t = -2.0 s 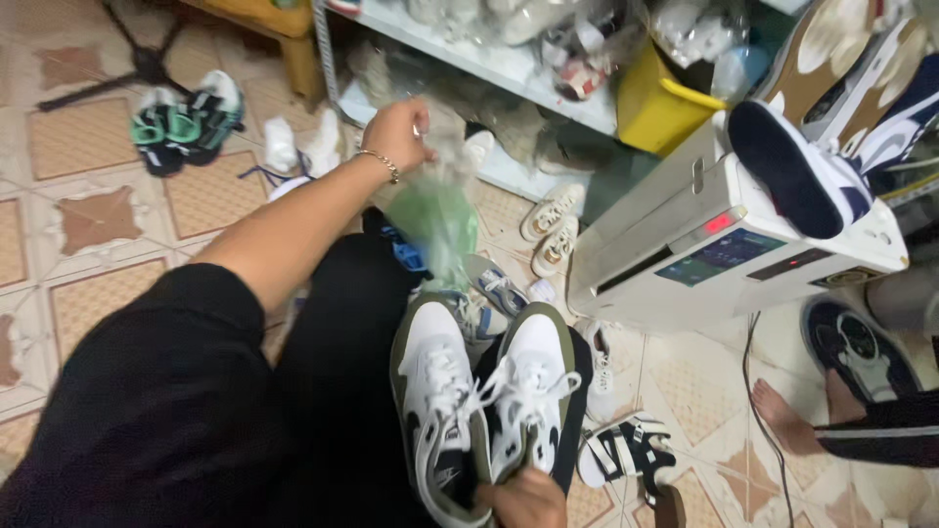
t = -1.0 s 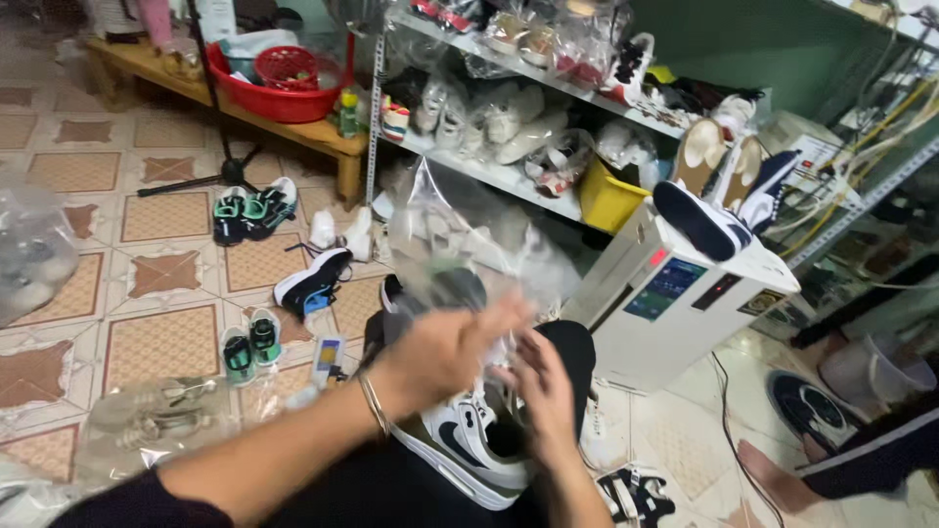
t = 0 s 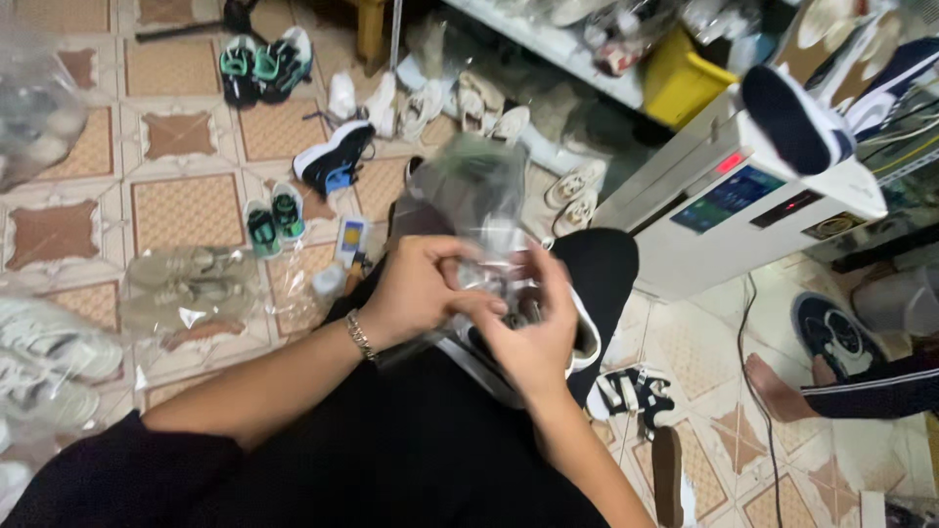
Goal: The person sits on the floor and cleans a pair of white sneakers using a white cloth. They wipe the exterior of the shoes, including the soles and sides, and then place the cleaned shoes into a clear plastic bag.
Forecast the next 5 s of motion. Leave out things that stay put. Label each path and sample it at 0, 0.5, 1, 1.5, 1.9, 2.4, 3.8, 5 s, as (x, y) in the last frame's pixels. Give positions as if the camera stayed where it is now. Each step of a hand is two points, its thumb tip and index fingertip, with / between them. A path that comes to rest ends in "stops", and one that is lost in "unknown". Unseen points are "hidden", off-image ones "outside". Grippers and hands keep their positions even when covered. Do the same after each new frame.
white and olive Nike sneaker: (477, 359) (477, 359) (477, 359) (477, 359) (477, 359) (477, 359) (558, 385) (512, 231)
white and olive Nike sneaker: (575, 330) (575, 330) (575, 330) (527, 279) (583, 302) (549, 321) (529, 267) (529, 267)
clear plastic bag: (462, 235) (447, 244) (511, 211) (423, 192) (442, 201) (440, 205) (562, 268) (522, 270)
left hand: (506, 310)/(491, 263) (475, 287)/(496, 276) (421, 202)/(433, 194) (371, 223)/(421, 141) (383, 231)/(431, 155) (432, 286)/(503, 188) (528, 208)/(625, 222) (473, 406)/(601, 365)
right hand: (480, 302)/(528, 240) (494, 261)/(513, 223) (608, 263)/(589, 219) (573, 349)/(563, 340) (673, 330)/(656, 334) (561, 371)/(620, 380) (588, 432)/(619, 422) (494, 273)/(523, 252)

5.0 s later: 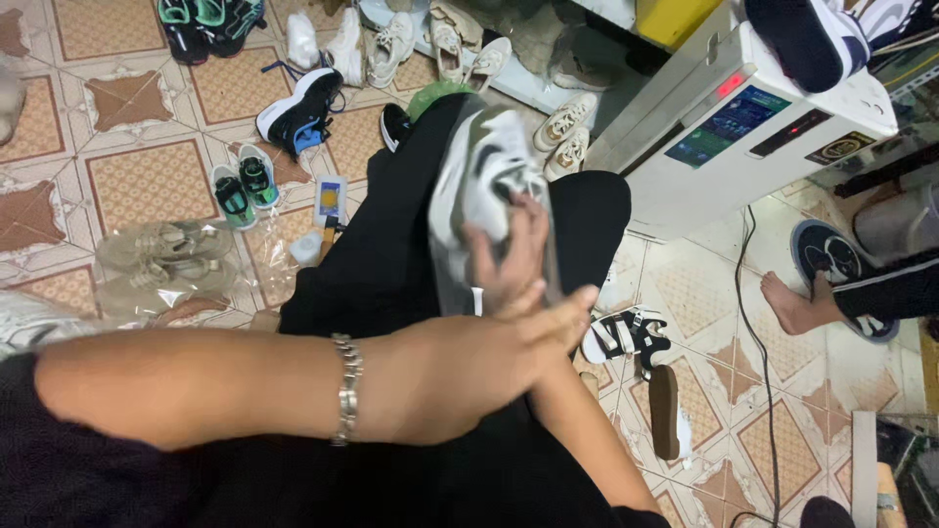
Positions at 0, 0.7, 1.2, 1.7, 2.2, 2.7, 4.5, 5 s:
white and olive Nike sneaker: (484, 183) (464, 195) (439, 212) stops
white and olive Nike sneaker: (531, 191) (518, 197) (505, 208) (502, 208) stops
clear plastic bag: (496, 227) (474, 271) (473, 274) (483, 277) (481, 276) (481, 276) (473, 275) (471, 273)
left hand: (449, 379)/(584, 327) (484, 441)/(614, 454) (498, 453)/(605, 455) (548, 454)/(645, 447) (546, 486)/(636, 482) (530, 509)/(611, 503) outside/(482, 523) unknown
right hand: (469, 231)/(499, 206) (442, 286)/(476, 250) (432, 323)/(459, 294) (444, 328)/(465, 287) (442, 325)/(468, 292) (441, 325)/(469, 291) (435, 314)/(457, 279) (436, 315)/(456, 277)

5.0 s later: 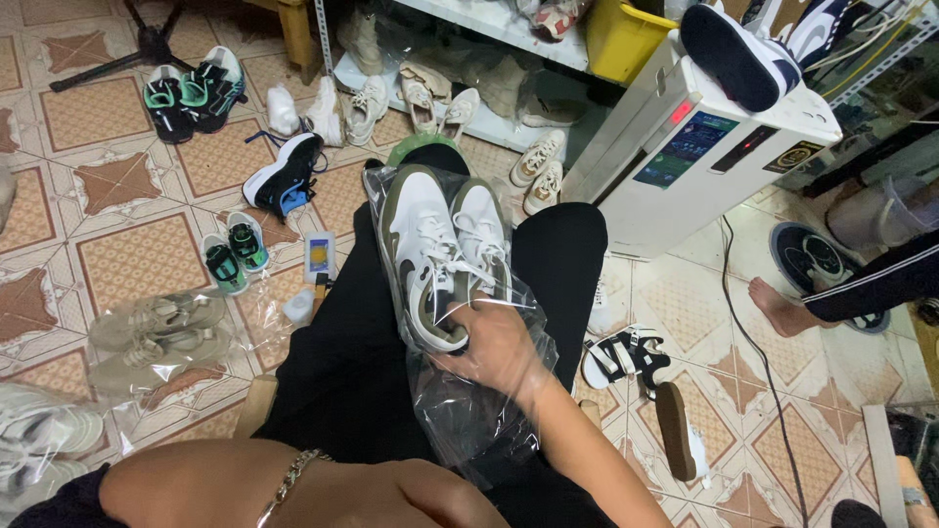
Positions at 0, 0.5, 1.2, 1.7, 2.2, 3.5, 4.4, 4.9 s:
white and olive Nike sneaker: (424, 257) (426, 259) (426, 256) (425, 256) (412, 207) (420, 217) (435, 263) (439, 262)
white and olive Nike sneaker: (481, 246) (484, 243) (483, 242) (483, 243) (480, 228) (483, 241) stops
clear plastic bag: (462, 315) (465, 313) (469, 308) (469, 305) (483, 330) (486, 323) (470, 289) (476, 290)
right hand: (432, 360)/(448, 321) (434, 361)/(452, 319) (434, 358)/(453, 313) (437, 362)/(458, 324) (434, 357)/(452, 334) (436, 359)/(455, 321) (443, 363)/(465, 327) (445, 367)/(474, 332)

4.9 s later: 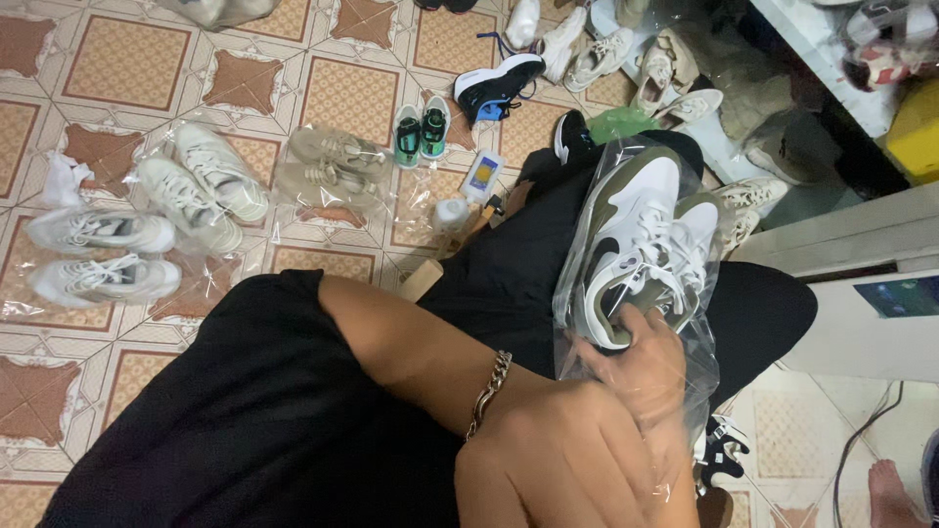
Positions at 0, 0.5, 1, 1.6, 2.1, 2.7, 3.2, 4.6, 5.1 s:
white and olive Nike sneaker: (627, 246) (626, 246) (631, 244) (628, 245) (631, 238) (623, 248) (627, 213) (388, 91) (79, 148)
white and olive Nike sneaker: (690, 257) (691, 254) (691, 255) (690, 256) (673, 260) (674, 255) (697, 251) (466, 12) (135, 139)
clear plastic bag: (646, 293) (644, 293) (645, 288) (642, 295) (635, 314) (634, 313) (641, 294) (396, 57) (80, 148)
left hand: outside/(552, 510) outside/(567, 523) outside outside/(571, 525) (632, 206)/(655, 203) (619, 155)/(638, 162) (653, 333)/(655, 265) outside outside
right hand: (572, 341)/(615, 329) (572, 344)/(612, 327) (574, 344)/(614, 332) (574, 341)/(615, 330) (570, 341)/(603, 320) (567, 334)/(609, 314) (583, 335)/(629, 309) unknown

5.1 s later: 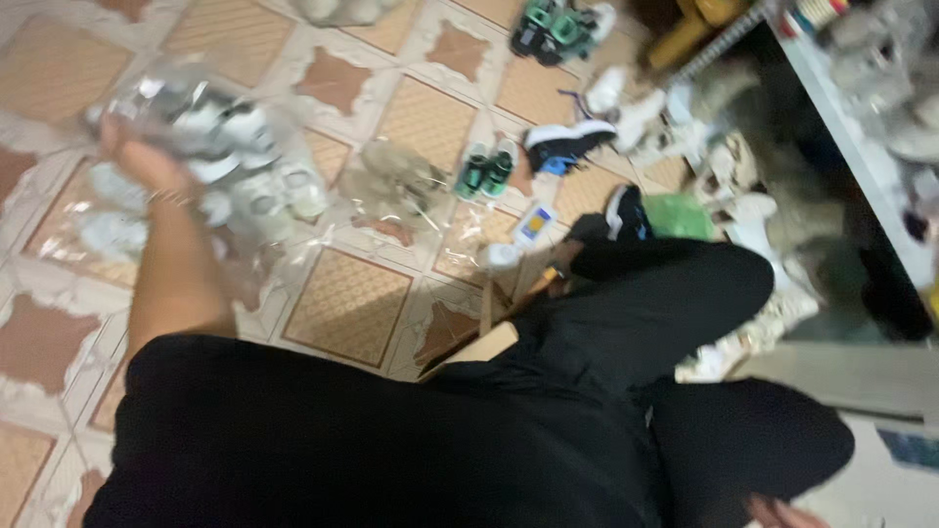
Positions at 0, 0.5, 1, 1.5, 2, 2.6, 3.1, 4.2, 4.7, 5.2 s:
white and olive Nike sneaker: (205, 132) (387, 112) stops
white and olive Nike sneaker: (220, 110) (242, 155) stops
clear plastic bag: (205, 132) (281, 117) stops
pair of cream sneakers with tan insoles: (741, 337) (741, 337) (741, 337) (741, 337) (741, 337) (741, 337) (753, 333) (724, 420) (747, 427) (730, 399)
small packet of cotton wool: hidden hidden (721, 361) (721, 361) (721, 361) (704, 390) (704, 394) (748, 470) (791, 488) (917, 285)
left hand: (111, 93)/(86, 79) (354, 192)/(364, 182) (643, 236)/(646, 231) (780, 249)/(782, 251) (736, 221)/(740, 204) (709, 235)/(732, 203) (798, 325)/(781, 317) (729, 437)/(736, 435) (742, 419)/(740, 427) outside/(937, 266)
right hand: (764, 512)/(766, 483) (780, 423)/(771, 418) (737, 329)/(737, 319) (826, 324)/(817, 314) (794, 367)/(789, 367) (690, 382)/(707, 384) (694, 392)/(708, 388) (732, 446)/(753, 462) (809, 481)/(816, 499) outside

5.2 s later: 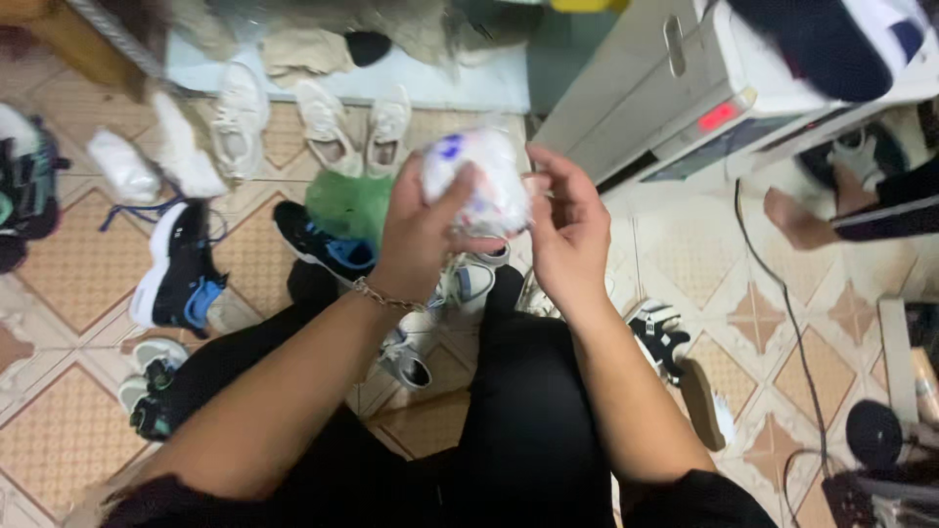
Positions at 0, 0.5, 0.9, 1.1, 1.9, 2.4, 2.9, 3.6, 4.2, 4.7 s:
small packet of cotton wool: (477, 179) (391, 167) (388, 151) (396, 149) (360, 236) (341, 285) (341, 285) hidden hidden hidden
small white cotton wad: hidden hidden hidden hidden (460, 188) (440, 186) (423, 203) (358, 311) (362, 355) (365, 354)
translucent white plastic bottle: hidden hidden hidden hidden hidden (243, 473) (235, 439) (178, 373) (174, 423) (196, 413)
left hand: (471, 166)/(461, 152) (376, 143)/(391, 148) (388, 134)/(368, 138) (392, 124)/(366, 130) unknown
right hand: (539, 197)/(538, 152) (416, 180)/(426, 173) (421, 175)/(426, 184) (422, 184)/(427, 188) (459, 187)/(464, 190) (439, 190)/(443, 177) (418, 207)/(426, 188) (362, 315)/(359, 293) (359, 380)/(355, 310) (367, 382)/(361, 315)

